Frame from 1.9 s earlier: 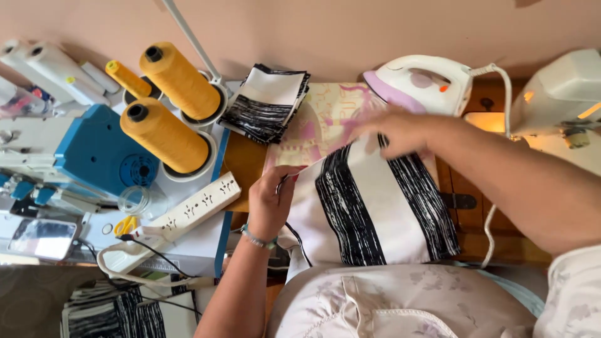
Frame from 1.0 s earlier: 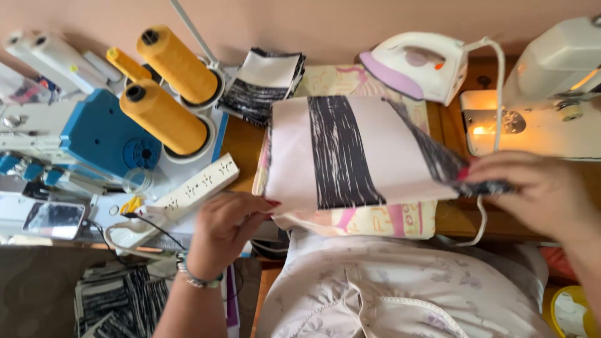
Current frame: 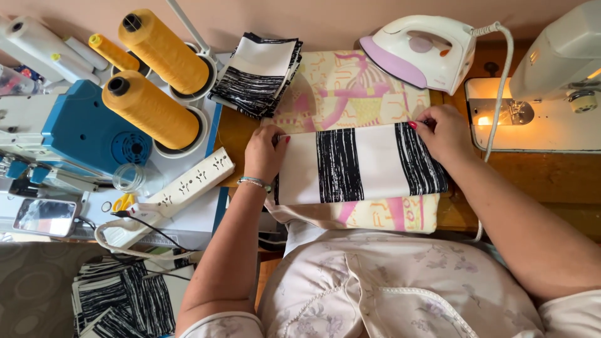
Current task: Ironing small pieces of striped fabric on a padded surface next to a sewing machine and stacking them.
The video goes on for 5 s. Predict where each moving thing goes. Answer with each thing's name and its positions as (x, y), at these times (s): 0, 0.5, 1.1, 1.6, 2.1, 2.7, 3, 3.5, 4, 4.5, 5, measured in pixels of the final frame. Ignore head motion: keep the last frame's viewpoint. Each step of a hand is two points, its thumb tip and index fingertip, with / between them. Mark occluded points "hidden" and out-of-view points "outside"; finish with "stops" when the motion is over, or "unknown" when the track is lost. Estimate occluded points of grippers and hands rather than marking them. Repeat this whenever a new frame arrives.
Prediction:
black and white striped fabric piece: (360, 163) (364, 171) (367, 172) (361, 166) (349, 150) (348, 151) (355, 154) (371, 158) (359, 170) (338, 179) (341, 179)
white and lilac iron: (420, 54) (420, 54) (420, 54) (420, 54) (420, 54) (420, 54) (420, 54) (420, 54) (440, 70) (404, 155) (385, 143)
left hand: (286, 139)/(283, 134) (288, 143)/(281, 136) (373, 185)/(358, 137) (365, 182)/(376, 138) (361, 182)/(355, 151) (332, 147)/(319, 126) (325, 147)/(318, 138) stops
right hand: (415, 125)/(420, 119) (414, 128)/(421, 116) (416, 121)/(412, 113) (383, 131)/(377, 119) (366, 112)/(365, 104) (364, 110)/(365, 102) (361, 111)/(364, 102) (416, 35)/outside (433, 55)/(457, 53) (402, 135)/(423, 125) (380, 123)/(398, 112)

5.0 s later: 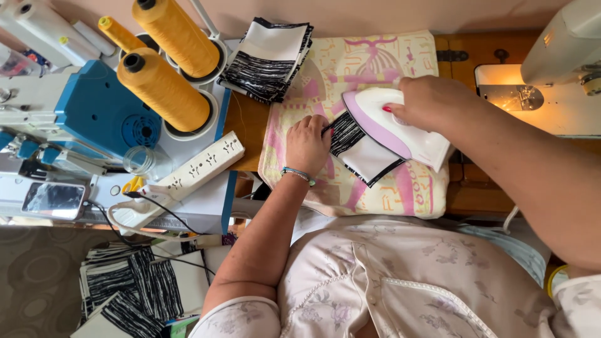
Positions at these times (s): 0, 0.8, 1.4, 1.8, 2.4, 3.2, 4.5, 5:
black and white striped fabric piece: (362, 150) (352, 133) (355, 149) (355, 149) (355, 149) (376, 111) (361, 112) (361, 112)
white and lilac iron: (396, 127) (390, 152) (378, 163) (398, 139) (386, 109) (486, 118) (380, 137) (385, 153)
left hand: (331, 132)/(323, 127) (323, 127)/(324, 125) (316, 127)/(319, 123) (316, 131)/(318, 122) (320, 129)/(313, 132) (361, 80)/(351, 74) (310, 106)/(317, 107) (294, 99)/(314, 106)
right hand: (391, 107)/(409, 98) (387, 150)/(397, 135) (375, 156)/(378, 139) (404, 130)/(411, 112) (385, 90)/(397, 81) (481, 100)/(515, 85) (368, 129)/(385, 119) (370, 142)/(390, 134)

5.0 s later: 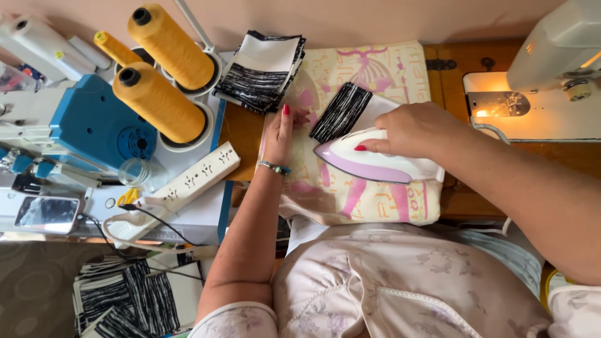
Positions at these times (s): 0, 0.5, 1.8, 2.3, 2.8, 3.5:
black and white striped fabric piece: (352, 117) (352, 117) (352, 117) (352, 117) (352, 117) (369, 122)
white and lilac iron: (377, 157) (376, 156) (371, 155) (370, 153) (411, 27) (429, 45)
left hand: (286, 106)/(307, 113) (288, 106)/(306, 114) (292, 106)/(307, 114) (293, 107)/(308, 114) (318, 120)/(313, 117) (346, 108)/(346, 80)
right hand: (362, 146)/(381, 138) (356, 146)/(378, 137) (354, 145)/(375, 134) (356, 144)/(376, 134) (428, 45)/(437, 38) (494, 135)/(503, 122)

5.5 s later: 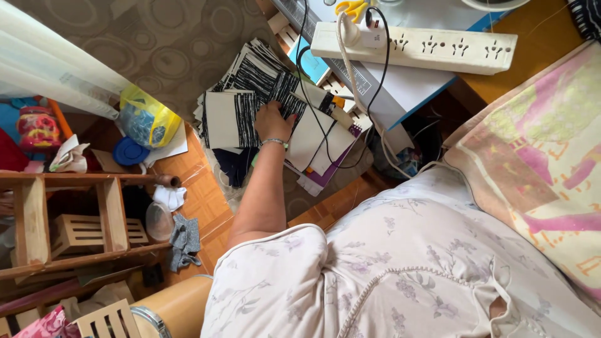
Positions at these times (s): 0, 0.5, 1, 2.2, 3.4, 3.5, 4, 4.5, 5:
black and white striped fabric piece: (299, 120) (272, 108) outside outside outside stops
left hand: (294, 116)/(279, 106) (246, 90)/(246, 82) outside outside (598, 87)/outside (599, 87)/outside (592, 91)/outside outside outside

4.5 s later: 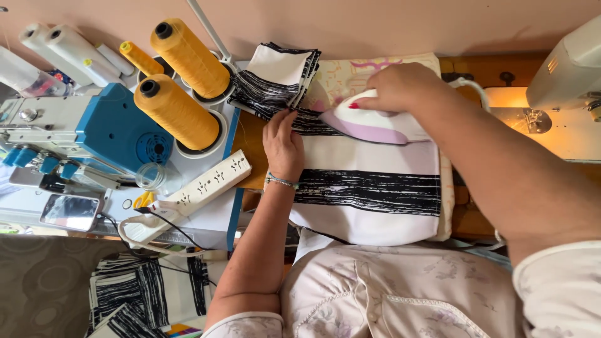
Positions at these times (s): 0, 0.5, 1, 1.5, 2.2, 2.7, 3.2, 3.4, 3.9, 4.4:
white and lilac iron: (377, 119) (373, 191) (414, 132) (380, 116) (416, 120) (408, 119) (419, 153) (418, 185) (370, 146) (454, 121)
left hand: (291, 133)/(297, 113) (287, 130)/(292, 118) (303, 136)/(302, 126) (295, 135)/(296, 117) (296, 137)/(296, 118) (295, 137)/(298, 120) (295, 138)/(302, 126) (298, 135)/(301, 125) (293, 134)/(300, 121) (323, 127)/(335, 116)
right hand: (356, 105)/(369, 94) (356, 188)/(374, 175) (399, 117)/(421, 107) (361, 103)/(375, 92) (397, 100)/(410, 90) (394, 106)/(409, 90) (402, 147)/(426, 136) (407, 182)/(423, 176) (349, 136)/(367, 124) (445, 99)/(475, 106)

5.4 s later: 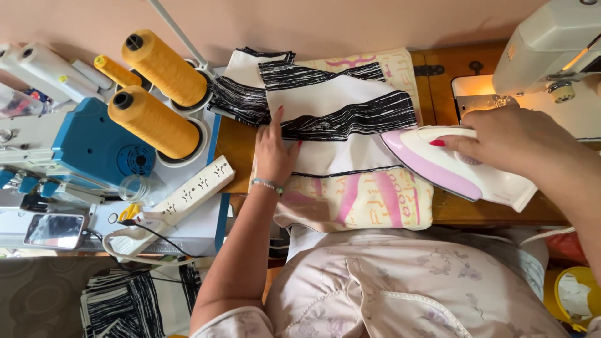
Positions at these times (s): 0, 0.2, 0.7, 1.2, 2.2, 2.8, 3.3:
white and lilac iron: (457, 164) (451, 156) (393, 130) (399, 126) (354, 166) (379, 170) (326, 182)
left hand: (297, 143)/(282, 110) (286, 130)/(295, 118) (276, 146)/(273, 118) (279, 143)/(279, 127) (269, 137)/(276, 126) (268, 133)/(276, 129) (253, 125)/(279, 128)
right hand: (444, 142)/(469, 145) (442, 130)/(474, 138) (374, 104)/(386, 92) (376, 117)/(393, 96) (324, 155)/(346, 147) (374, 166)/(387, 149) (312, 182)/(335, 163)

